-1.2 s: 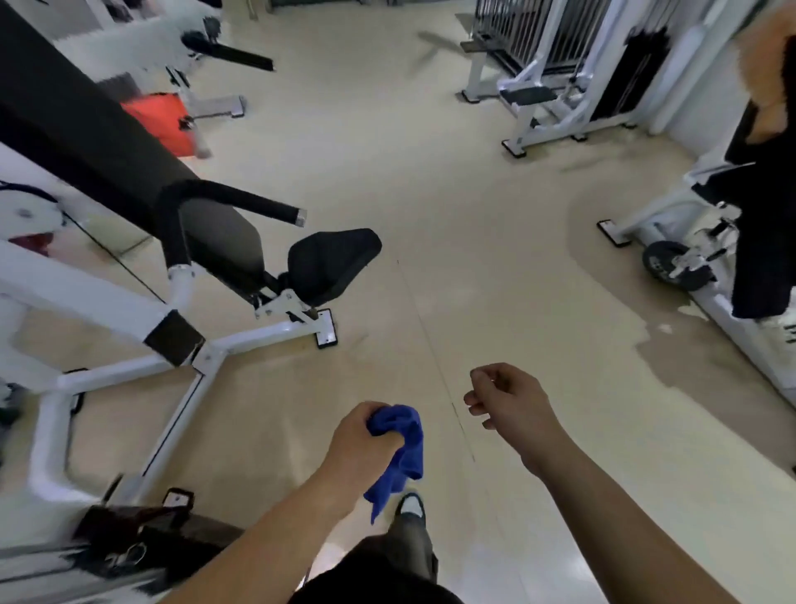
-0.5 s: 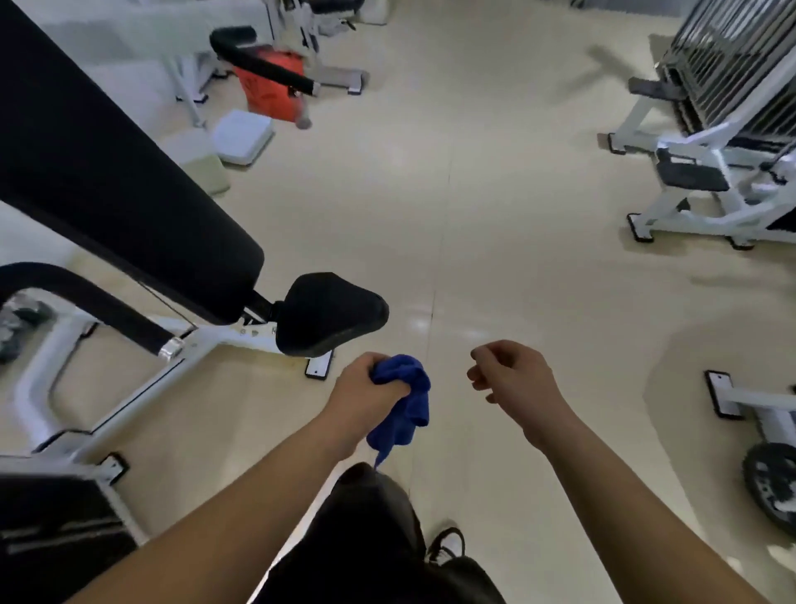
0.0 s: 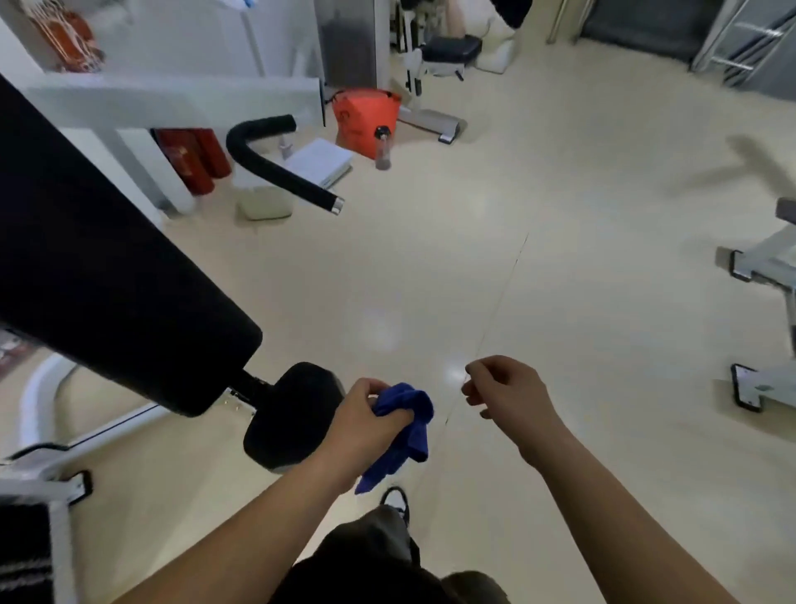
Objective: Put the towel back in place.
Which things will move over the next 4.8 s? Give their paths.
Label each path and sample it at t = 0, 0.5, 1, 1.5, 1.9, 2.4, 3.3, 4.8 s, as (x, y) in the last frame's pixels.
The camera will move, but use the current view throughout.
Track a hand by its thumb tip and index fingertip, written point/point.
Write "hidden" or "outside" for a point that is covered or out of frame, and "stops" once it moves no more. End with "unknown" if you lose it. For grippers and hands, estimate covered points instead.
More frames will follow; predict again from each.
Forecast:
blue towel: (400, 432) (473, 226) (409, 110) (345, 33) (272, 24) (230, 64) (251, 158) (242, 168)
left hand: (408, 411)/(394, 391) (470, 206)/(463, 214) (396, 96)/(392, 101) (328, 20)/(335, 21) (254, 24)/(261, 22) (223, 81)/(223, 80) (218, 165)/(220, 166) (228, 176)/(225, 177)
right hand: (475, 367)/(466, 375) (510, 182)/(505, 189) (418, 75)/(415, 81) (341, 22)/(337, 24) (265, 3)/(271, 8) (229, 44)/(229, 49) (233, 132)/(231, 134) (247, 153)/(249, 151)

